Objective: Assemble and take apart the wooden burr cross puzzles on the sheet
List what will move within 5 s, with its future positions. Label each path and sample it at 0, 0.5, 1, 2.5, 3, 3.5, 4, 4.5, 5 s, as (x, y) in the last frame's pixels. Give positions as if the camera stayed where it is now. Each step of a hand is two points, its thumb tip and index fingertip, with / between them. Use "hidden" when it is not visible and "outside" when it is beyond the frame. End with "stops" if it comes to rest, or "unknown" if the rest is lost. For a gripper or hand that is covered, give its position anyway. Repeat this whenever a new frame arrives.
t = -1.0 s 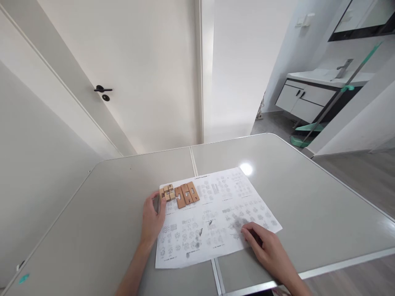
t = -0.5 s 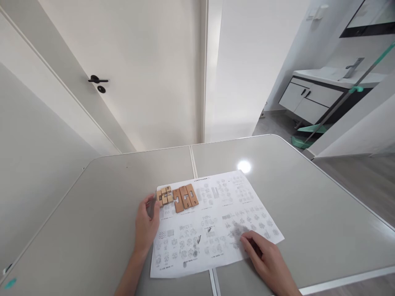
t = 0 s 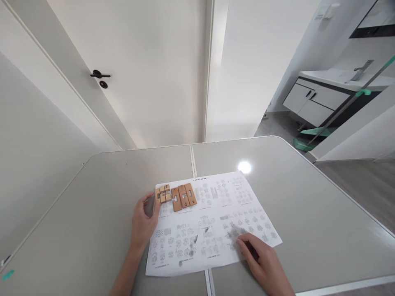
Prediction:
light wooden notched puzzle piece: (158, 196) (158, 196) (158, 196) (155, 195) (127, 193) (129, 195) (204, 219) (217, 221) (213, 218)
light wooden notched puzzle piece: (163, 194) (163, 194) (163, 194) (160, 193) (124, 188) (126, 190) (211, 218) (222, 221) (220, 220)
light wooden notched puzzle piece: (168, 192) (168, 192) (168, 192) (165, 192) (122, 183) (123, 184) (217, 218) (229, 221) (228, 221)
left hand: (158, 202)/(153, 195) (158, 202)/(154, 196) (162, 203)/(155, 191) (166, 198)/(164, 186) (120, 186)/(129, 186) (117, 188)/(130, 183) (217, 234)/(215, 207) (227, 242)/(222, 205) (218, 235)/(216, 203)
right hand: (241, 242)/(240, 250) (240, 241)/(239, 248) (240, 242)/(239, 249) (241, 240)/(240, 247) (240, 241)/(239, 247) (241, 240)/(240, 247) (242, 238)/(241, 246) (242, 236)/(240, 244) (230, 233)/(229, 222)

